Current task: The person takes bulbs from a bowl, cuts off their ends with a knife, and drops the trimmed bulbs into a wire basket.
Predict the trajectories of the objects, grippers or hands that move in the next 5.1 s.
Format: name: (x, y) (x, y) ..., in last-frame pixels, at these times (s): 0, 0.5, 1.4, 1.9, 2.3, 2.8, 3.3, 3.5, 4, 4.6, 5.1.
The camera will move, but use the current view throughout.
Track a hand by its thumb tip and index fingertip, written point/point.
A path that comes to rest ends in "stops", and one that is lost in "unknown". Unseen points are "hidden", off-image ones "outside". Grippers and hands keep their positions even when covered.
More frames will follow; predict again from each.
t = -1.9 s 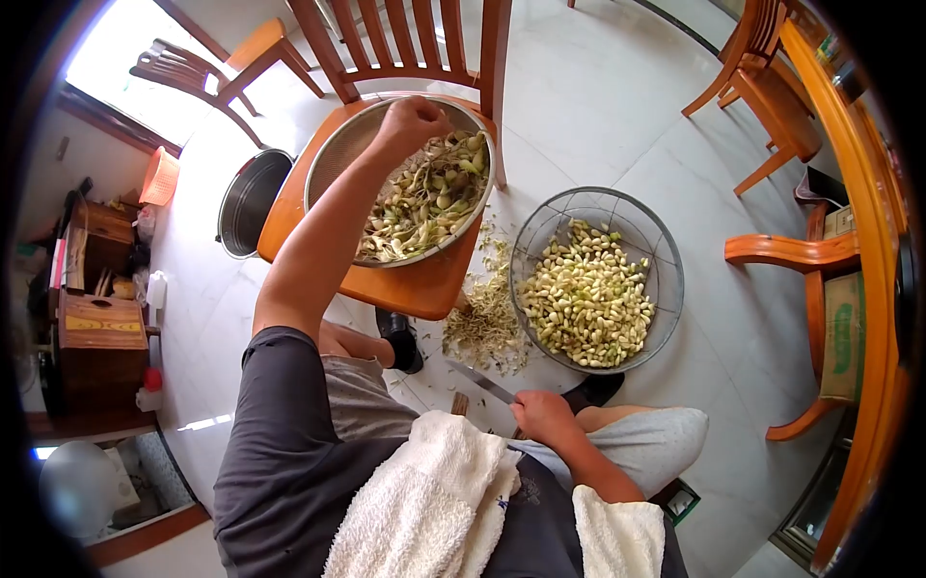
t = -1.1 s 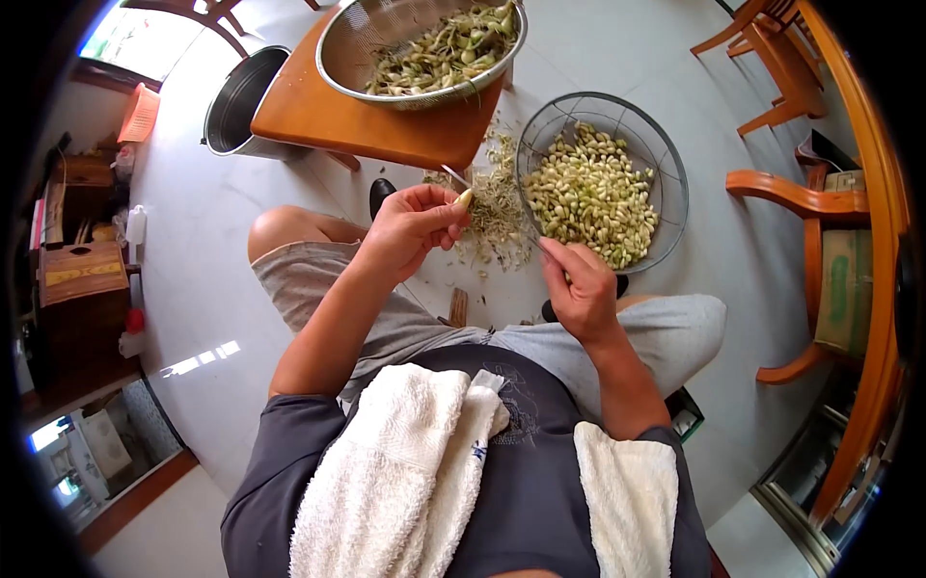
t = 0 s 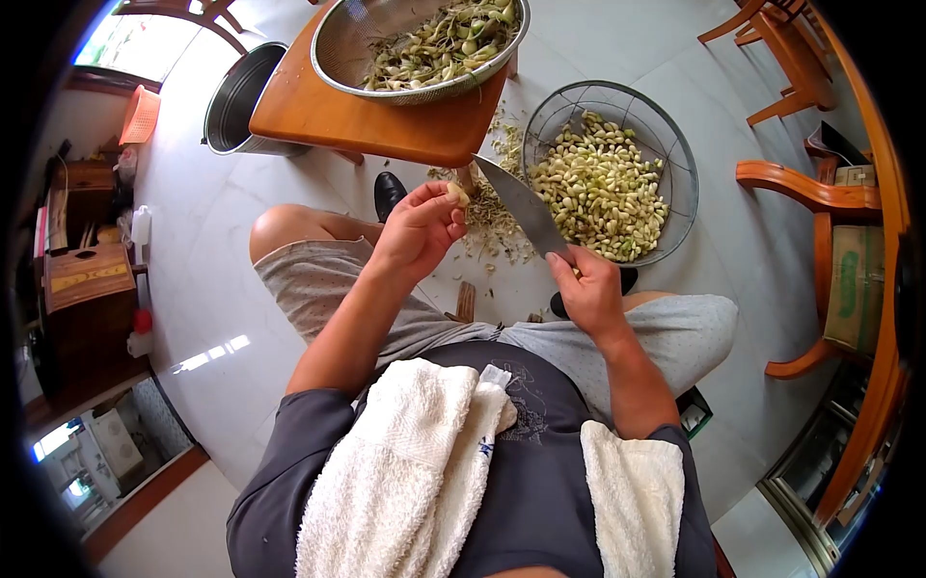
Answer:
steel kitchen knife: (532, 220) (518, 225) (507, 239) (531, 250) (528, 275) (515, 270) (515, 268) (518, 260) (554, 215) (510, 239) (530, 232)
small pale yellow bulb: (457, 194) (479, 207) (478, 216) (477, 221) hidden hidden hidden hidden hidden hidden hidden
small whitish bulb: hidden hidden hidden hidden hidden hidden hidden outside (477, 188) (467, 203) (459, 214)
left hand: (449, 196)/(451, 188) (469, 206)/(470, 203) unknown
right hand: (554, 258)/(556, 257) (551, 264)/(550, 250) (548, 276)/(546, 248) (553, 276)/(565, 285) (542, 289)/(549, 291) (538, 289)/(544, 291) (540, 288)/(544, 291) (544, 283)/(546, 285) (571, 255)/(572, 247) (548, 269)/(547, 251) (552, 262)/(560, 271)

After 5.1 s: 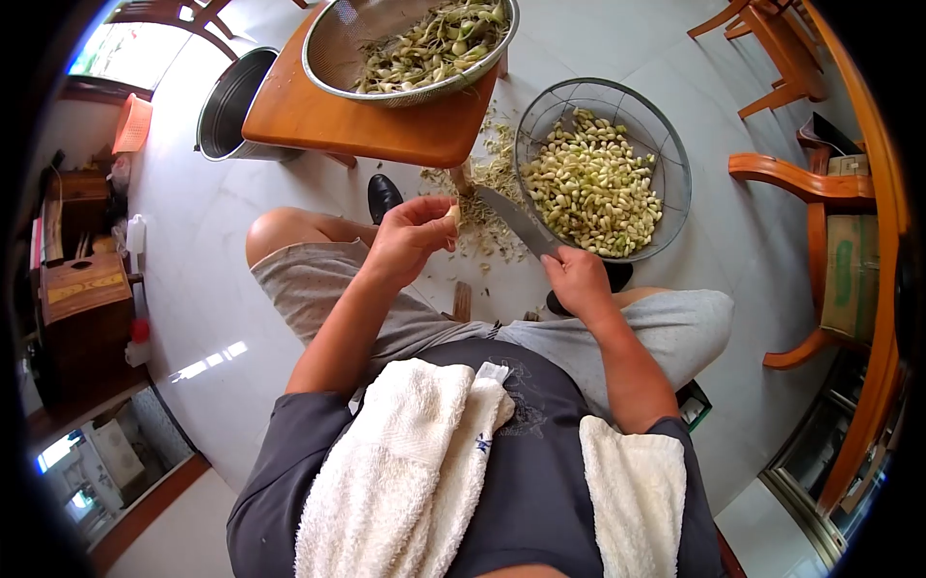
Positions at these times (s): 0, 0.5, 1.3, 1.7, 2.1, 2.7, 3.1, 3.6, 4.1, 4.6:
steel kitchen knife: (524, 230) (515, 229) (501, 236) (504, 235) (506, 234) (517, 269) (506, 265) (502, 268) (544, 206) (512, 223)
small whitish bulb: (453, 214) (453, 204) hidden hidden (477, 221) (590, 187) hidden hidden hidden hidden
small green bulb: hidden hidden hidden hidden hidden hidden hidden (468, 7) (437, 110) (449, 153)
left hand: (453, 218)/(455, 207) (447, 201)/(451, 197) (469, 217)/(467, 215) (471, 218)/(469, 215) (471, 219)/(469, 216) (586, 181)/(583, 174) (473, 8)/(473, 4) (477, 13)/(477, 4) (424, 108)/(435, 110) (479, 203)/(485, 210)
right hand: (547, 260)/(555, 268) (537, 263)/(538, 258) (537, 268)/(535, 248) unknown

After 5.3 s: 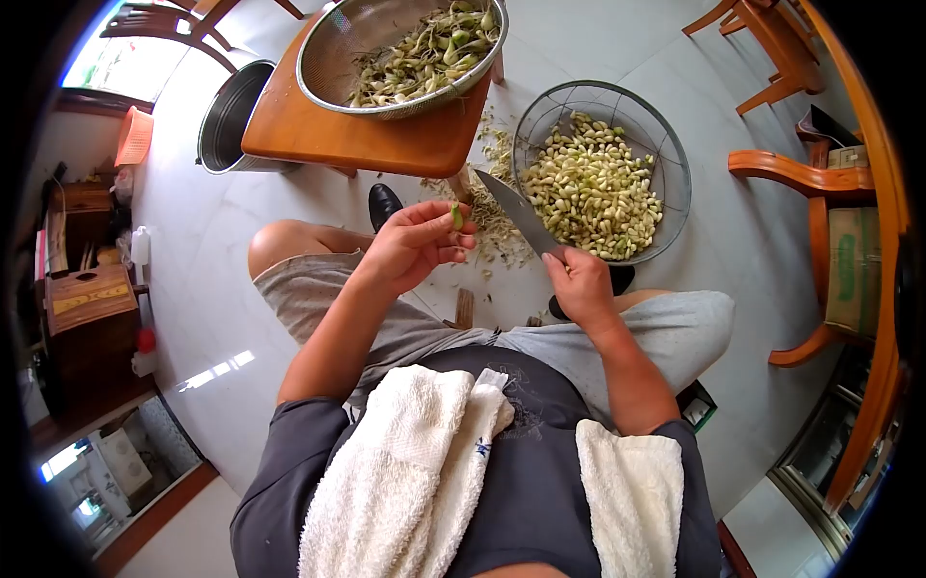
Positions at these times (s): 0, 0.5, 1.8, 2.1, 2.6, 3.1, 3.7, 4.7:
steel kitchen knife: (527, 221) (519, 224) (517, 263) (516, 258) (510, 259) (534, 206) (504, 238) (519, 228)
small brownish bulb: hidden hidden hidden hidden hidden (456, 169) hidden (455, 216)
left hand: (450, 214)/(461, 209) (459, 208)/(462, 203) (604, 173)/(597, 158) (470, 33)/(463, 26) (477, 46)/(481, 33) (452, 176)/(455, 162) (479, 225)/(476, 210) (451, 225)/(458, 205)
right hand: (549, 258)/(553, 264) (546, 265)/(547, 251) (532, 279)/(543, 283) (540, 281)/(545, 283) (534, 279)/(539, 282) (554, 250)/(555, 235) (546, 274)/(544, 245) (539, 262)/(545, 264)

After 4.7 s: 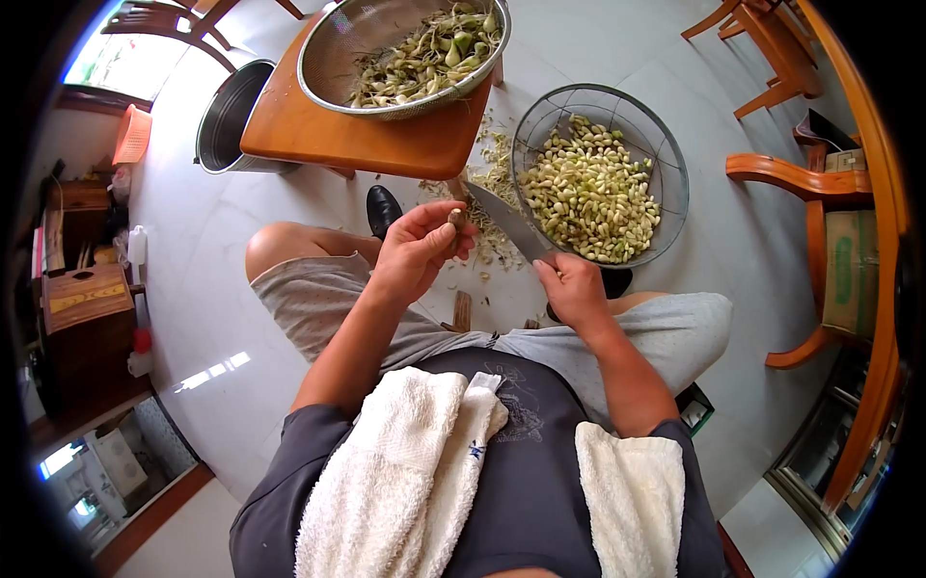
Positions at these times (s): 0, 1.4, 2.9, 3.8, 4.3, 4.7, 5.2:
steel kitchen knife: (519, 231) (504, 237) (507, 274) (513, 229) (538, 228) (531, 217) (518, 223)
yellow-green bulb: hidden hidden hidden (477, 221) (467, 205) (467, 204) (490, 205)
left hand: (452, 227)/(459, 207) (472, 217)/(461, 208) (450, 54)/(434, 51) (470, 205)/(482, 213) (455, 200)/(472, 200) (454, 197)/(460, 192) (474, 205)/(481, 204)
right hand: (539, 265)/(545, 267) (544, 270)/(542, 251) (537, 296)/(540, 297) (552, 269)/(552, 240) (560, 261)/(568, 269) (552, 256)/(554, 255) (549, 264)/(550, 249)

